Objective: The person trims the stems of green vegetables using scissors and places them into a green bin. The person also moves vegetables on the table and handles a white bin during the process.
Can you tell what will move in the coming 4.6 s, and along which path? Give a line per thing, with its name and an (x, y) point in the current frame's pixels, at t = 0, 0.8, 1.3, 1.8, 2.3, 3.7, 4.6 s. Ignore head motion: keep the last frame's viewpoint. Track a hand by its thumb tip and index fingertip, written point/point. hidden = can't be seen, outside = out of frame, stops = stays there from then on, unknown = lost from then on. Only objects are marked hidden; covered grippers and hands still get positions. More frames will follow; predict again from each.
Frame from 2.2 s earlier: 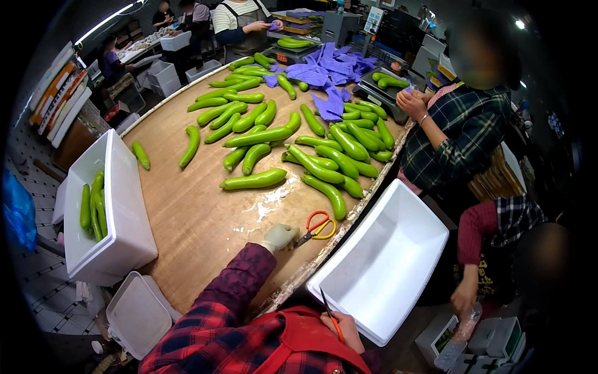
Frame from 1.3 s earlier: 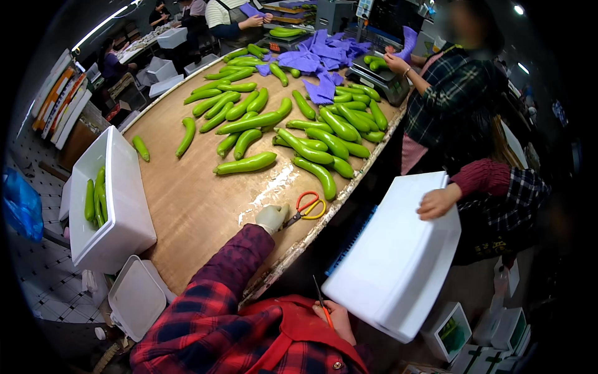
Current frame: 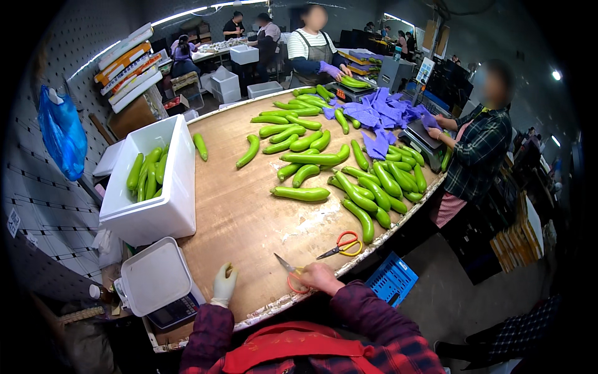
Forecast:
thick green eggplant: (301, 194) (292, 193) (295, 145) (316, 130) stops
long green eggplant: (318, 158) (318, 158) (314, 129) (323, 116) stops
short curved green eggplant: (305, 174) (305, 174) (302, 136) (322, 122) stops
green eggplant: (291, 170) (291, 170) (290, 130) (302, 124) stops
plump green eggplant: hidden (344, 155) (344, 155) (339, 159) (341, 158) (321, 144) (320, 157)
left hand: (235, 269)/(229, 262) (222, 241)/(208, 232) (221, 252)/(207, 241) (216, 249)/(205, 239) (216, 250)/(206, 239) (219, 248)/(206, 238) (219, 243)/(207, 235)
right hand: (301, 274)/(304, 271) (310, 201)/(304, 187) (309, 157)/(311, 146) (342, 148)/(346, 141) (350, 154)/(348, 146) (330, 145)/(318, 145) (335, 154)/(320, 152)

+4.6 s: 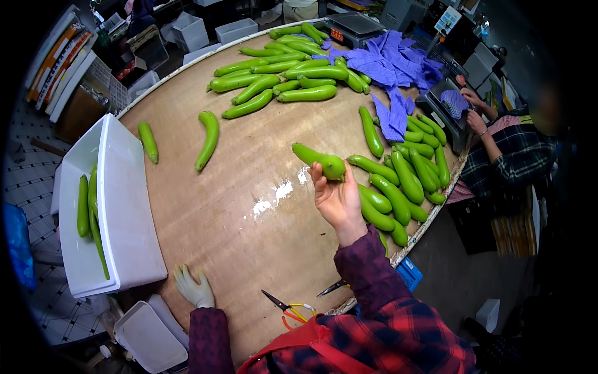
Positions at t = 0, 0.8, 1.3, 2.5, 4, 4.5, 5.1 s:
plump green eggplant: (320, 162) (296, 175) (286, 185) (83, 253) hidden hidden hidden
small straight green eggplant: (149, 142) (149, 142) (149, 142) (149, 142) (194, 131) (207, 141) (320, 55)
curved green eggplant: (210, 140) (210, 140) (210, 140) (210, 140) (207, 136) (226, 134) (304, 62)
right hand: (345, 160)/(321, 158) (312, 161)/(290, 170) (302, 170)/(276, 182) (196, 273)/(197, 267) (199, 144)/(215, 137) (221, 152)/(231, 144) (313, 63)/(322, 65)

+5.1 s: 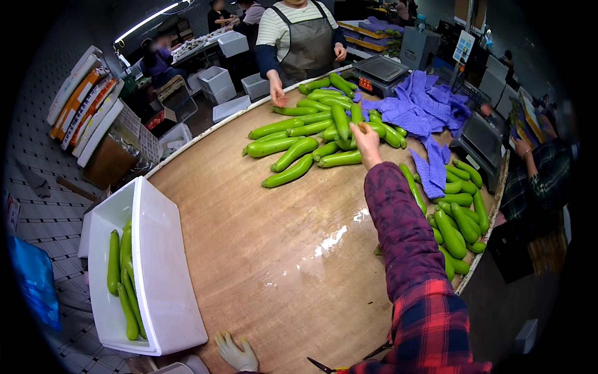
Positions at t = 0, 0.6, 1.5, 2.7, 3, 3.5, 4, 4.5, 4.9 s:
tapered green eggplant: (413, 187) (413, 187) (402, 179) (390, 213) (385, 215) (377, 162) (375, 132) stops
left hand: (244, 340)/(227, 335) (237, 336)/(221, 330) (237, 339)/(220, 333) (238, 337)/(222, 331) (239, 338)/(223, 331) (240, 338)/(224, 331) (239, 336)/(223, 329) (239, 327)/(224, 321) (238, 324)/(224, 318)
right hand: (350, 124)/(358, 123) (392, 287)/(389, 288) (400, 200)/(408, 187) (411, 225)/(391, 228) (407, 226)/(389, 233) (392, 163)/(378, 169) (353, 236)/(347, 240) (334, 364)/(336, 356) (328, 373)/(333, 367)

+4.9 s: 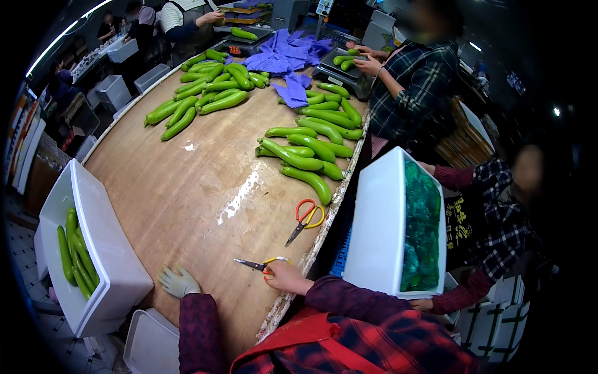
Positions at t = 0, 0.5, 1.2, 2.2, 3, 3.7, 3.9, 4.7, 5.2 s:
orange and yellow scissors: (263, 267) (265, 268) (279, 286) (406, 321) (389, 313) (374, 333) (401, 301) (398, 276) (396, 310)
white bin with green liner: (397, 224) (397, 224) (397, 224) (397, 224) (400, 249) (379, 235) stops
plump green eggplant: hidden hidden hidden (414, 230) (414, 230) (414, 230) (414, 230) (414, 230) (399, 248)
left hand: (177, 267)/(164, 267) (175, 263)/(162, 264) (182, 242)/(182, 241) (372, 255)/(379, 238) (332, 313)/(322, 303) (313, 312)/(309, 311) (324, 286)/(320, 291) (352, 241)/(345, 245) (385, 238)/(379, 237)
right hand: (268, 278)/(270, 272) (267, 274)/(266, 267) (273, 285)/(271, 284) (398, 331)/(391, 319) (376, 316)/(375, 299) (364, 336)/(361, 327) (389, 297)/(383, 299) (387, 279)/(387, 285) (385, 314)/(382, 309)

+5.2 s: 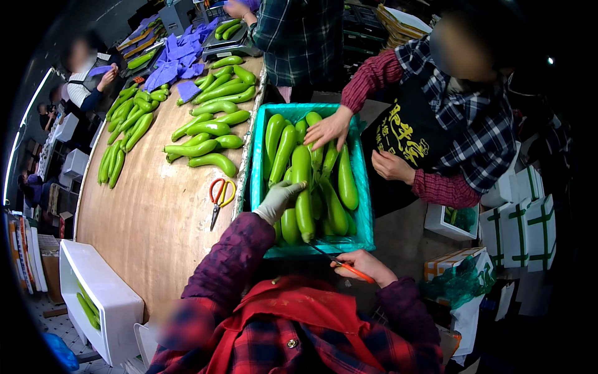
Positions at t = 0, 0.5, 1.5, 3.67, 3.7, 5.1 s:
orange and yellow scissors: (344, 266) (333, 227) (277, 242) (332, 269) (331, 269) (295, 239)
plump green eggplant: (303, 192) (274, 229) (228, 228) (205, 101) stops
long green eggplant: (274, 137) (274, 137) (274, 137) hidden hidden (232, 221)
left hand: (304, 183)/(304, 184) (252, 240)/(258, 215) (217, 220)/(238, 216) (303, 132)/(289, 115) (302, 133)/(290, 116) (189, 220)/(192, 215)
right hand: (337, 271)/(334, 266) (327, 228)/(318, 218) (262, 248)/(262, 225) (321, 269)/(321, 265) (321, 270)/(321, 266) (281, 237)/(286, 231)

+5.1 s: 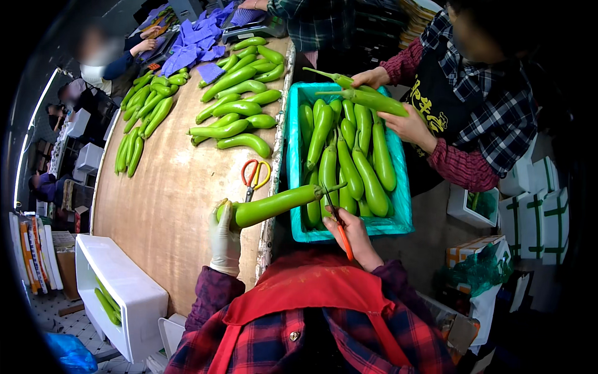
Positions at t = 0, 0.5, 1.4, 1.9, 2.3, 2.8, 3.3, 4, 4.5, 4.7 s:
orange and yellow scissors: (338, 223) (354, 222) (344, 239) (351, 238) (352, 236) (352, 236) (369, 255) (368, 267) (341, 226) (341, 221)
long green eggplant: (271, 206) (296, 229) (235, 185) (225, 165) (227, 108) (242, 91) stops
long green eggplant: (320, 136) (320, 136) (320, 136) (320, 136) (320, 136) (320, 136) (320, 136) (324, 135) (271, 161) (264, 179)
left hand: (226, 207)/(227, 201) (277, 259)/(280, 234) (210, 200)/(237, 188) (202, 176)/(224, 167) (221, 103)/(229, 102) (279, 141)/(294, 150) (346, 213)/(341, 219) (328, 134)/(320, 136) (268, 161)/(279, 153) (266, 184)/(275, 167)
right hand: (325, 221)/(328, 214) (340, 220)/(344, 221) (333, 238)/(331, 240) (341, 240)/(338, 238) (345, 237)/(341, 239) (342, 239)/(340, 240) (361, 256)/(357, 255) (358, 268)/(355, 263) (334, 222)/(327, 221) (333, 218)/(325, 217)

